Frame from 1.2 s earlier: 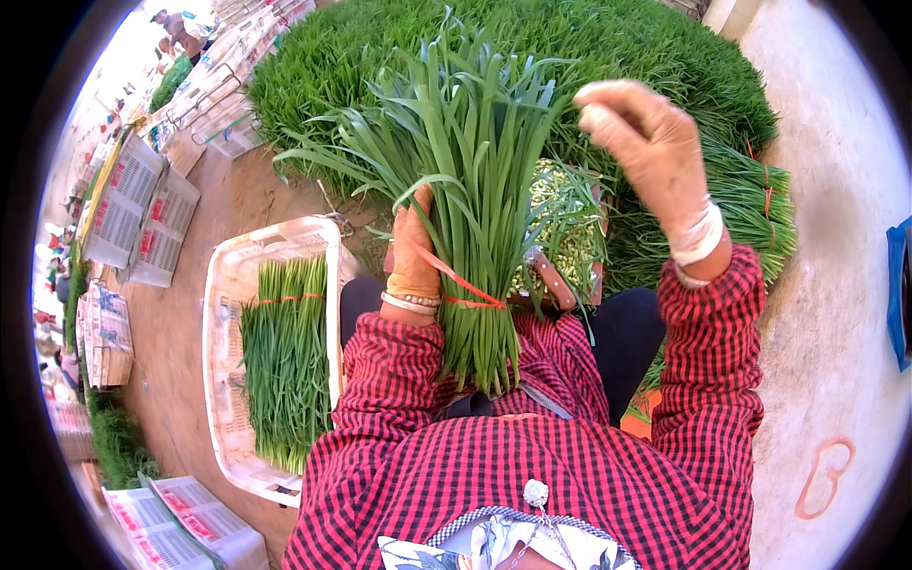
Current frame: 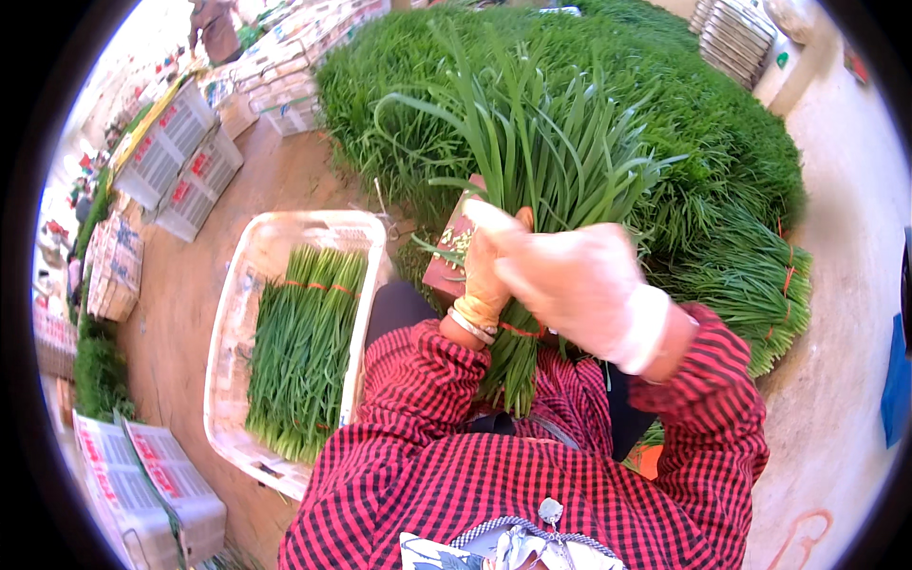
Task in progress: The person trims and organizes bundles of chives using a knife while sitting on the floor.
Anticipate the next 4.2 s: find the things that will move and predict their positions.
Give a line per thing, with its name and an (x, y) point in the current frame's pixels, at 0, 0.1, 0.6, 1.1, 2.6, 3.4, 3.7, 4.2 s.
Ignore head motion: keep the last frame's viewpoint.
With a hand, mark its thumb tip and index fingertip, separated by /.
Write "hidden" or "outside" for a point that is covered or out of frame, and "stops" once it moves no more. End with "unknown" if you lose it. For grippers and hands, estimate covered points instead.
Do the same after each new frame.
chive bundle tied with red band: (534, 214) (538, 195) (532, 255) (475, 218) (515, 284) (537, 299) (539, 297) (528, 289)
left hand: (521, 229)/(508, 207) (526, 238)/(508, 209) (519, 212)/(527, 203) (459, 208)/(493, 197) (492, 223)/(517, 203) (531, 230)/(530, 204) (535, 230)/(532, 205) (503, 217)/(530, 207)
right hand: (524, 253)/(499, 194) (502, 237)/(475, 169) (612, 104)/(587, 112) (535, 297)/(547, 251) (566, 221)/(569, 210) (557, 201)/(562, 174) (562, 189)/(569, 178) (716, 121)/(721, 103)

